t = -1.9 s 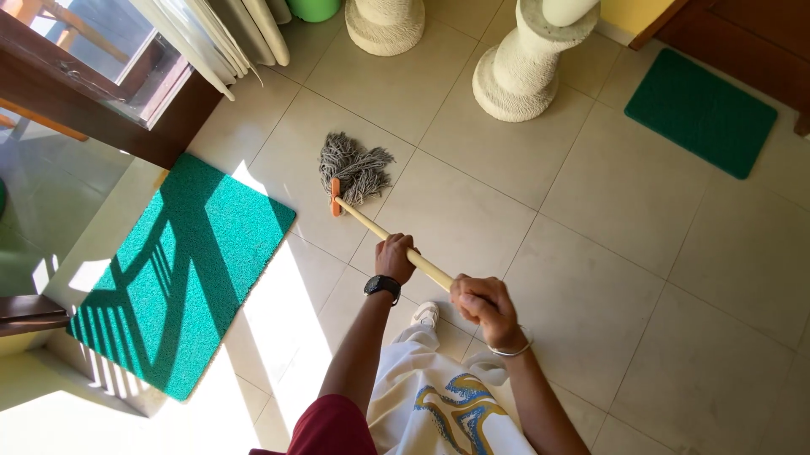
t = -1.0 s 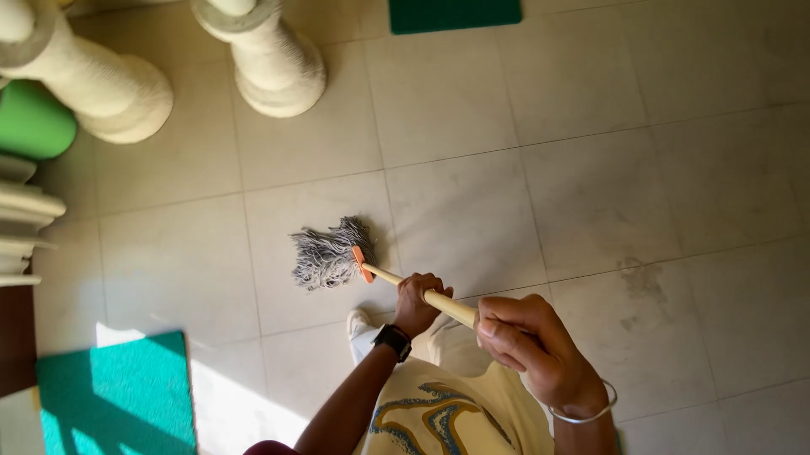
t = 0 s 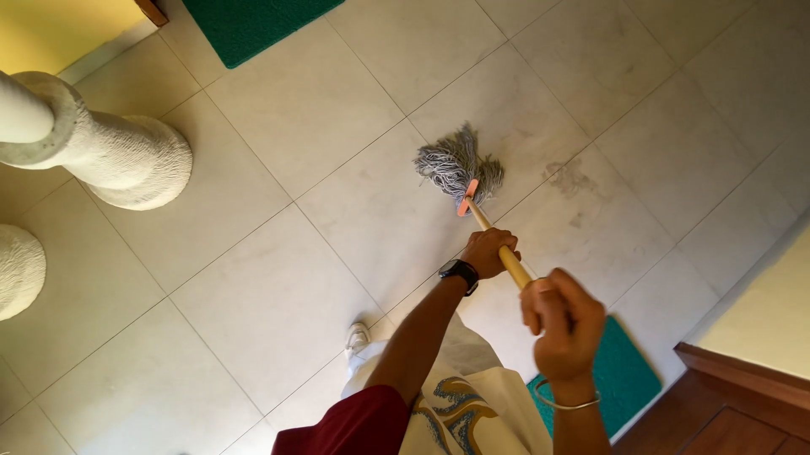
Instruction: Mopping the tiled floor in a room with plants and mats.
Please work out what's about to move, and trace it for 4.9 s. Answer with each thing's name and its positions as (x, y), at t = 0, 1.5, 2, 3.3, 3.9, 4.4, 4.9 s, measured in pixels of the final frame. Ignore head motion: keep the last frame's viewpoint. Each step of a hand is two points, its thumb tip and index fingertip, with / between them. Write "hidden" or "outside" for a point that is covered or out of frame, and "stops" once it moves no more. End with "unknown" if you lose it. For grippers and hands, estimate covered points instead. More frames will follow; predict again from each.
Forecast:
string mop with wooden handle: (480, 219) (271, 393) (368, 336) (550, 19) (505, 37) (589, 14) outside
left hand: (517, 256)/(503, 256) (324, 364)/(318, 379) (401, 324)/(405, 326) (537, 76)/(530, 89) (505, 82)/(502, 86) (575, 34)/(575, 31) (533, 30)/(526, 52)
right hand: (542, 293)/(543, 317) outside (492, 317)/(504, 332) (668, 15)/(698, 4) (659, 0)/(663, 3) outside (709, 1)/outside

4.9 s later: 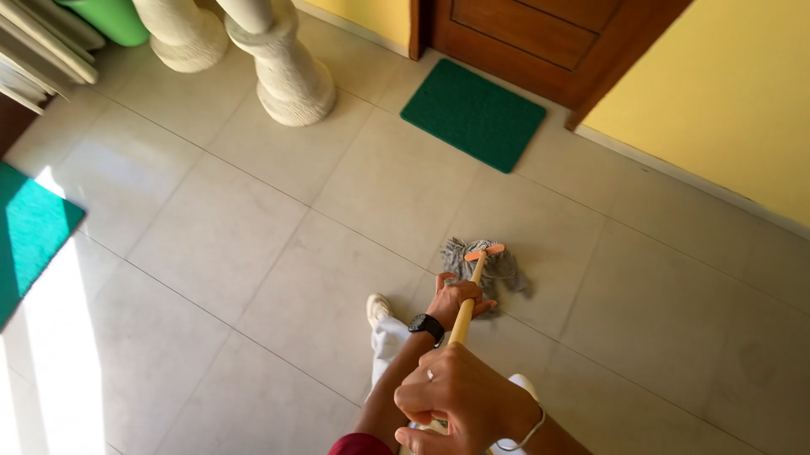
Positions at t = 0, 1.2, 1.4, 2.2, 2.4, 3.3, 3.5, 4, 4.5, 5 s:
string mop with wooden handle: (478, 270) (233, 238) (256, 243) (462, 287) (492, 319) (253, 330) (191, 333) (130, 321) (139, 277) (21, 212)
left hand: (491, 305)/(471, 309) (334, 239)/(328, 248) (352, 249)/(354, 250) (521, 311)/(520, 306) (537, 332)/(534, 335) (341, 320)/(342, 314) (284, 320)/(282, 326) (227, 307)/(232, 312) (235, 225)/(240, 238) (140, 206)/(143, 224)
right hand: (406, 435)/(439, 422) (318, 138)/(330, 174) (335, 169)/(353, 195) (581, 340)/(602, 381) (568, 374)/(586, 401) (301, 360)/(331, 375) (218, 403)/(236, 406) (186, 349)/(209, 345) (127, 124)/(154, 148) outside

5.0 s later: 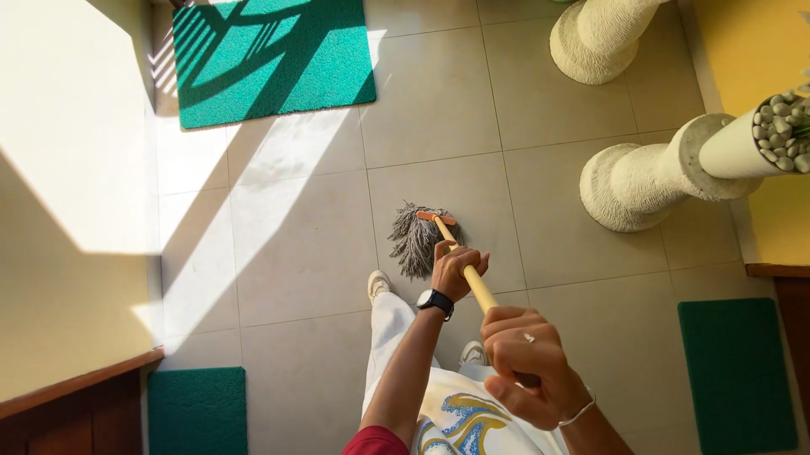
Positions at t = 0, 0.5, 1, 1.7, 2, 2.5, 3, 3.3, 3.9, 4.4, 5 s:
string mop with wooden handle: (447, 234) (367, 142) (395, 137) (516, 54) outside outside outside (512, 90) (522, 209) (457, 72) (419, 39)
left hand: (486, 255)/(472, 272) (410, 184)/(394, 192) (459, 187)/(448, 191) (509, 135)/(497, 137) (471, 60)/(465, 64) (387, 20)/(381, 19) (438, 87)/(430, 86) (496, 180)/(489, 175) (461, 272)/(464, 263) (414, 156)/(417, 157) (393, 136)/(387, 128)
right hand: (490, 392)/(523, 383) (371, 278)/(397, 285) (574, 113)/(559, 142) (461, 70)/(492, 64) outside outside (471, 20)/(474, 41) (558, 141)/(551, 163) (510, 194)/(486, 203) (403, 50)/(370, 56) (360, 17)/(336, 27)

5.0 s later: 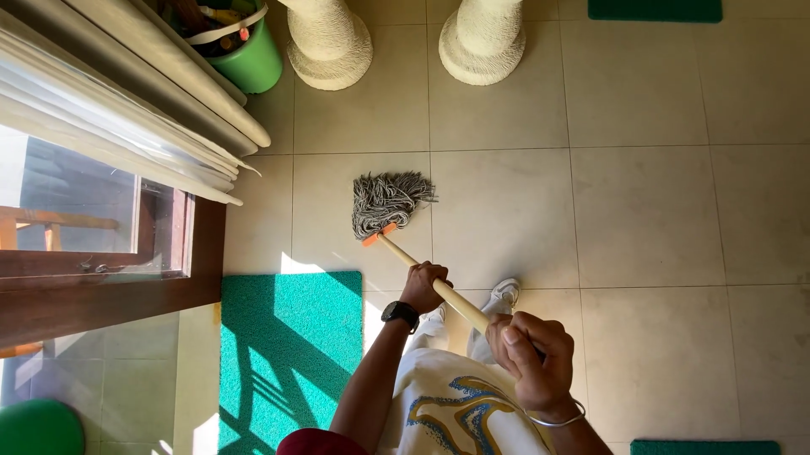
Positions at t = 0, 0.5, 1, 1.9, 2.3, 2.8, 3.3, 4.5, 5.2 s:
string mop with wooden handle: (400, 253) (466, 268) (573, 306) (732, 276) (688, 234) (642, 128) (575, 96) (696, 124) (788, 45)
left hand: (449, 286)/(442, 291) (501, 324)/(494, 322) (588, 375)/(580, 369) (690, 329)/(682, 328) (643, 293)/(636, 292) (617, 214)/(615, 212) (565, 155)/(558, 160) (662, 163)/(663, 171) (739, 131)/(728, 131)
right hand: (506, 332)/(522, 362) (587, 382)/(598, 416) (705, 454)/outside (762, 430)/outside (764, 318)/(785, 342) (774, 193)/(789, 211) (711, 94)/(721, 122) outside outside

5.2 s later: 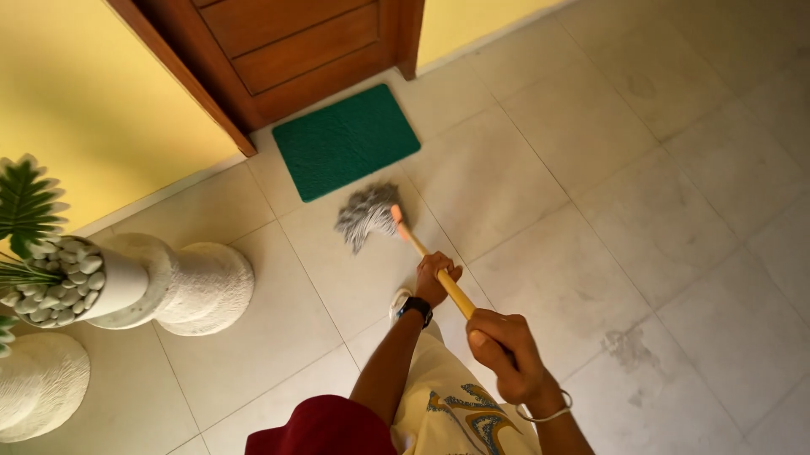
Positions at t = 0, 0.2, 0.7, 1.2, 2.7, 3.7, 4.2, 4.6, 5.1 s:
string mop with wooden handle: (415, 243) (450, 255) (488, 335) (414, 364) outside outside outside outside outside
left hand: (460, 270)/(451, 275) (479, 286)/(468, 289) (526, 351)/(517, 351) (480, 363)/(474, 357) outside outside outside outside outside
right hand: (476, 339)/(467, 343) (475, 363)/(472, 375) (593, 448)/outside (586, 450)/outside outside outside outside outside outside

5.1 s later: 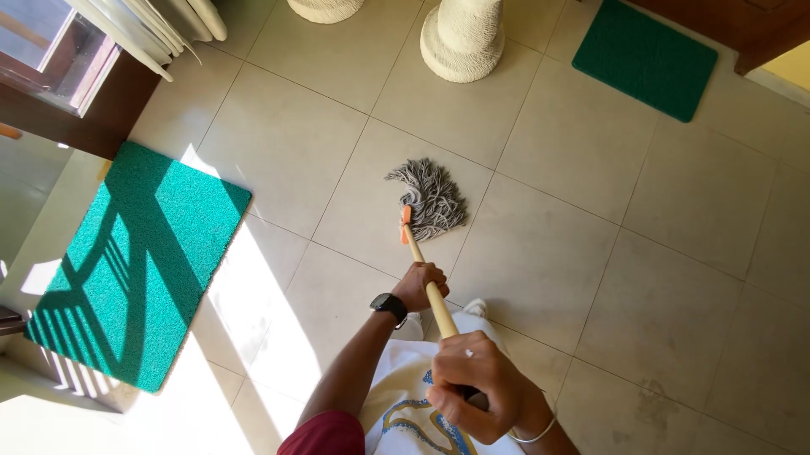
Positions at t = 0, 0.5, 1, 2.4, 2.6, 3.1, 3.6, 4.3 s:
string mop with wooden handle: (415, 249) (475, 314) (564, 363) (756, 228) (768, 225) (776, 239) (746, 286) (661, 434)
left hand: (444, 289)/(435, 294) (484, 339)/(478, 348) (550, 361)/(544, 365) (731, 258)/(721, 265) (735, 250)/(726, 257) (743, 255)/(735, 258) (726, 290)/(722, 282) (677, 402)/(670, 400)
right hand: (436, 397)/(463, 400) outside outside outside outside outside outside outside

